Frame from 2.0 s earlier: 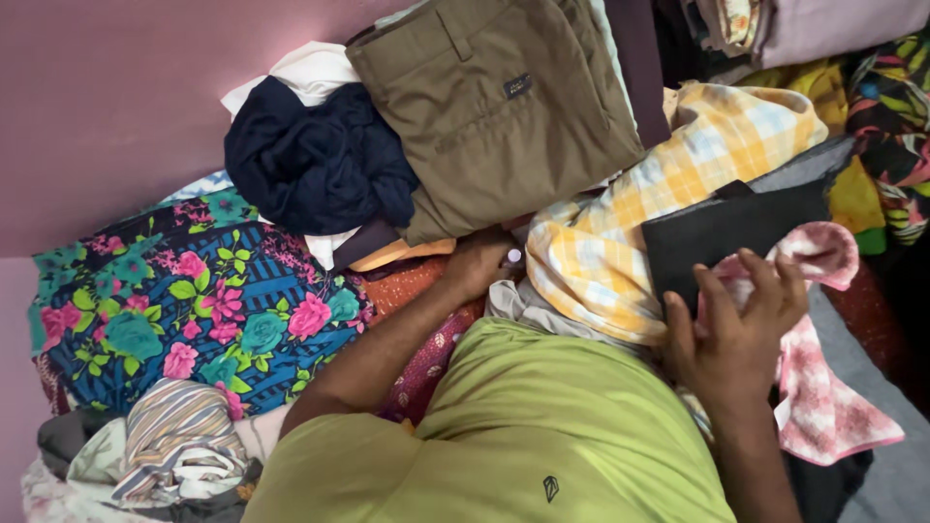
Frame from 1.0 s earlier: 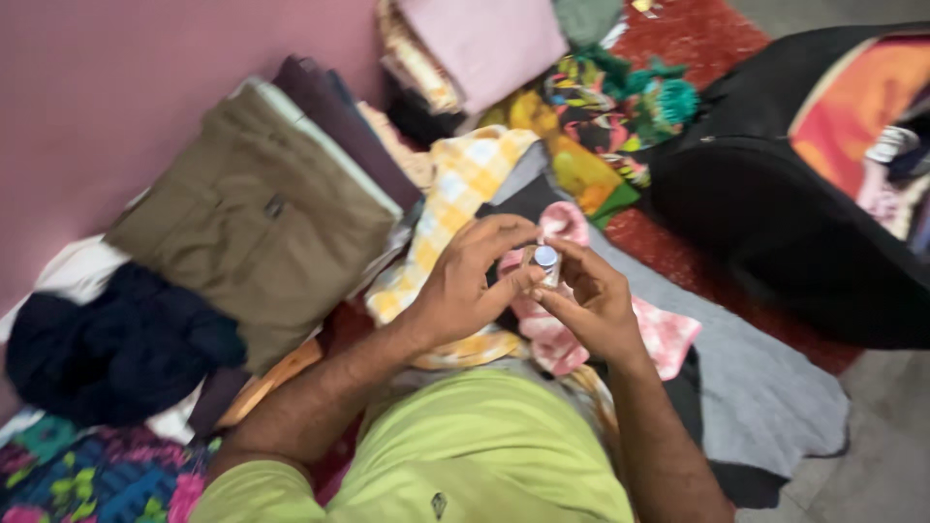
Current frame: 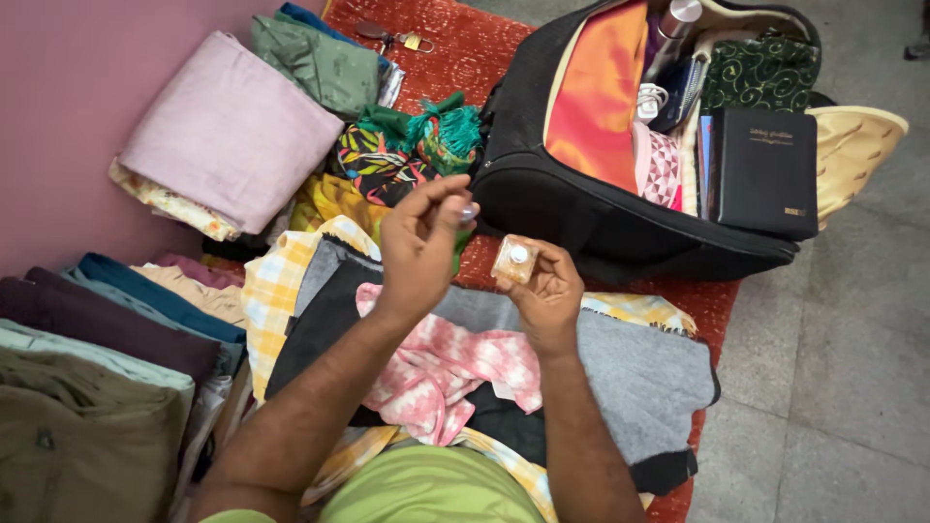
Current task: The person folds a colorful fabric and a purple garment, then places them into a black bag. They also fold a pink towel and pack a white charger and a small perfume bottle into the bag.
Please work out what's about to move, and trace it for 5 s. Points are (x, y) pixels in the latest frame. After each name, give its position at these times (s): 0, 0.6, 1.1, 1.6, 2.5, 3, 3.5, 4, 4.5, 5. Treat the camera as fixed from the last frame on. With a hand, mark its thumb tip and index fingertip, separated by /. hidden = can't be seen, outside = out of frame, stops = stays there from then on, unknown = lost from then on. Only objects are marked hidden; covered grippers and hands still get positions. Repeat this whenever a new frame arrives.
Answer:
small amber glass perfume bottle: (514, 261) (527, 272) (529, 264) (563, 294) (592, 332) (583, 313) (579, 311) (575, 308) (586, 317) (591, 326)
small purple perfume cap: (468, 212) (478, 241) (490, 261) (528, 238) hidden hidden hidden hidden (554, 238) (567, 237)
left hand: (458, 206)/(467, 191) (509, 244)/(519, 220) (527, 284)/(513, 253) (494, 186)/(551, 216) (566, 243)/(563, 224) (564, 239)/(562, 223) (567, 242)/(564, 226) (568, 245)/(563, 227) (566, 239)/(560, 222) outside
right hand: (501, 278)/(524, 241) (561, 261)/(528, 230) (539, 275)/(543, 225) (599, 284)/(570, 248) (616, 331)/(601, 281) (552, 308)/(573, 271) (544, 305)/(567, 271) (544, 303)/(565, 268) (555, 306)/(585, 270) (566, 318)/(593, 288)

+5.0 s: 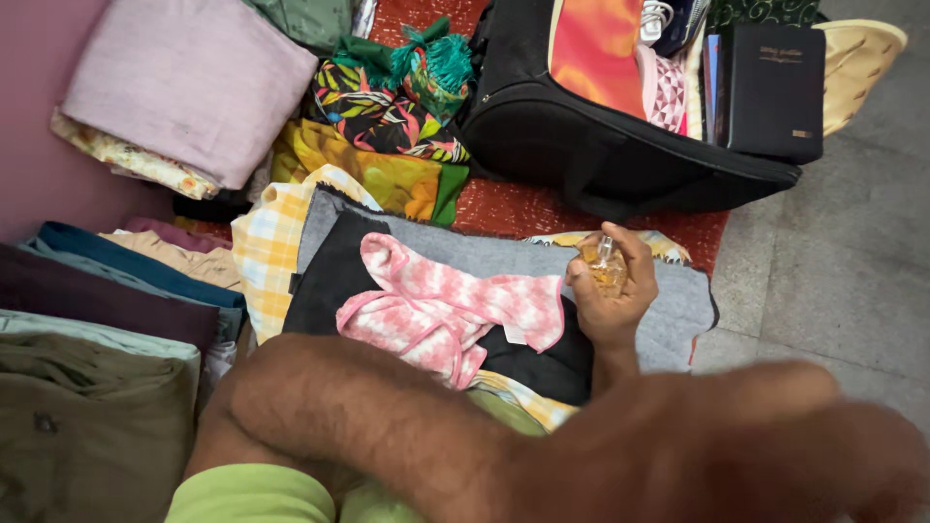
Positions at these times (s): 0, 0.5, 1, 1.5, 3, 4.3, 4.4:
small amber glass perfume bottle: (603, 266) (622, 260) (592, 263) (590, 263) (622, 254) (586, 279) (587, 280)
small purple perfume cap: (582, 172) (618, 167) (575, 219) (616, 86) (616, 195) (586, 254) (583, 259)
left hand: outside/(890, 512) (641, 171)/(661, 139) (573, 229)/(579, 207) (623, 94)/(613, 69) (621, 183)/(612, 195) (583, 267)/(572, 248) (581, 274)/(586, 254)
right hand: (577, 260)/(606, 226) (600, 253)/(630, 223) (554, 271)/(615, 224) (555, 260)/(612, 224) (585, 259)/(632, 225) (537, 275)/(606, 252) (537, 282)/(603, 254)

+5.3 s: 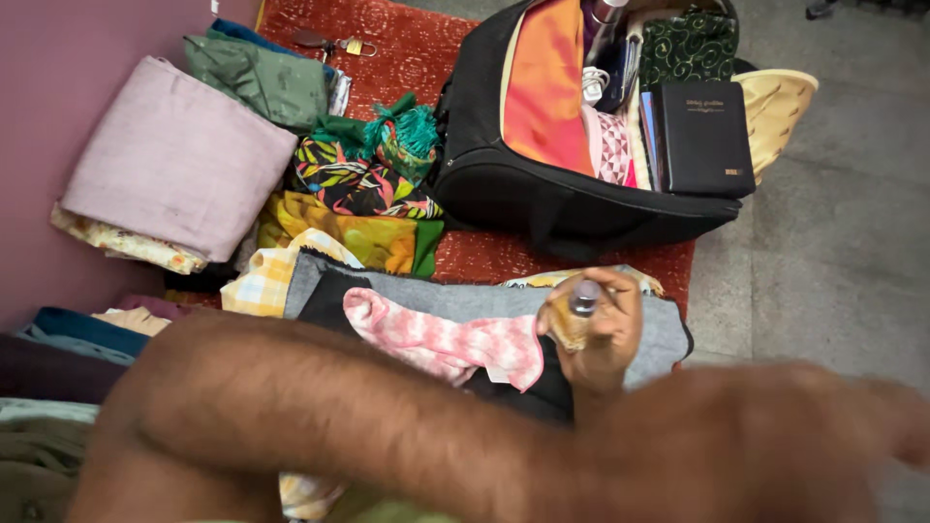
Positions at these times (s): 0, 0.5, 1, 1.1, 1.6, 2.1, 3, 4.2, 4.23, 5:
small amber glass perfume bottle: (570, 318) (634, 302) (589, 245) (585, 240) (578, 244) (530, 237) (543, 237) (541, 304) (543, 305) (624, 233)
small purple perfume cap: (586, 295) (666, 267) (601, 212) (597, 208) (589, 221) (529, 202) (539, 200) (533, 278) (535, 278) (628, 212)
left hand: (753, 406)/(784, 383) (770, 411)/(781, 389) (574, 281)/(585, 205) (568, 283)/(586, 209) (567, 255)/(575, 212) (526, 191)/(542, 191) (529, 186)/(547, 182) (557, 182)/(598, 149) (558, 182)/(598, 150) (620, 223)/(612, 207)
right hand: (611, 329)/(589, 269) (724, 299)/(644, 259) (635, 235)/(611, 193) (625, 231)/(601, 189) (568, 259)/(618, 198) (523, 274)/(556, 214) (558, 262)/(570, 213) (539, 318)/(544, 232) (539, 315)/(545, 229) (611, 246)/(644, 200)

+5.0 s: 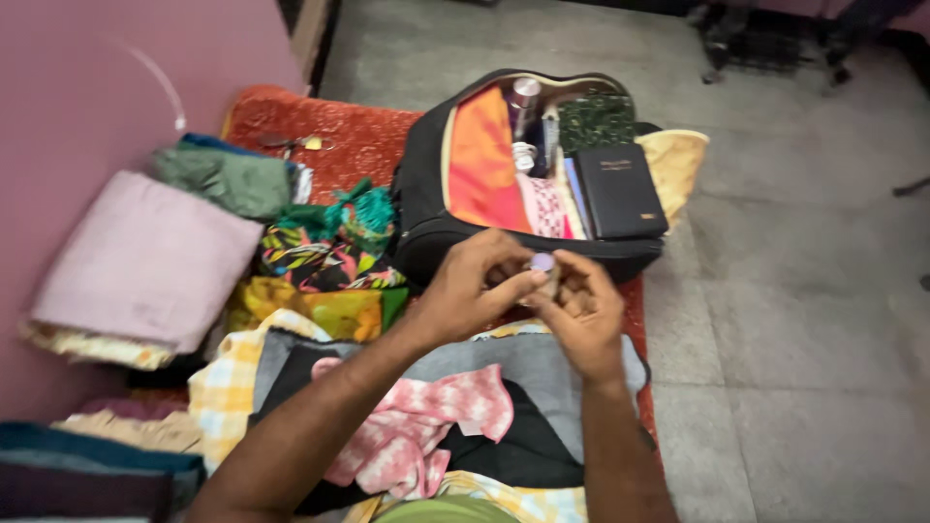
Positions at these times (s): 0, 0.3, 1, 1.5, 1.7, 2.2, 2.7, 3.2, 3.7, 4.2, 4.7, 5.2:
small amber glass perfume bottle: (542, 282) (529, 294) (531, 275) (539, 163) (556, 168) (547, 185) (565, 202) (578, 232) (484, 237) (484, 231) (490, 220) (490, 215)
small purple perfume cap: (542, 263) (528, 280) (541, 263) (542, 145) (557, 155) (547, 171) (575, 192) (601, 231) (494, 227) (488, 226) (490, 206) (489, 200)
left hand: (533, 275)/(526, 262) (540, 290)/(530, 275) (507, 247)/(496, 219) (510, 237)/(466, 242) (511, 210)/(487, 203) (520, 234)/(517, 176) (519, 233)/(518, 179) (527, 199)/(521, 182) (495, 252)/(487, 216) (495, 247)/(481, 204) (501, 229)/(483, 202) (502, 225)/(483, 201)
right hand: (537, 295)/(557, 250) (529, 315)/(538, 276) (533, 292)/(537, 253) (540, 172)/(535, 147) (556, 177)/(552, 153) (549, 194)/(546, 164) (575, 214)/(569, 179) (585, 254)/(589, 215) (538, 190)/(542, 185) (515, 201)/(538, 183) (525, 204)/(539, 179) (533, 204)/(551, 169)

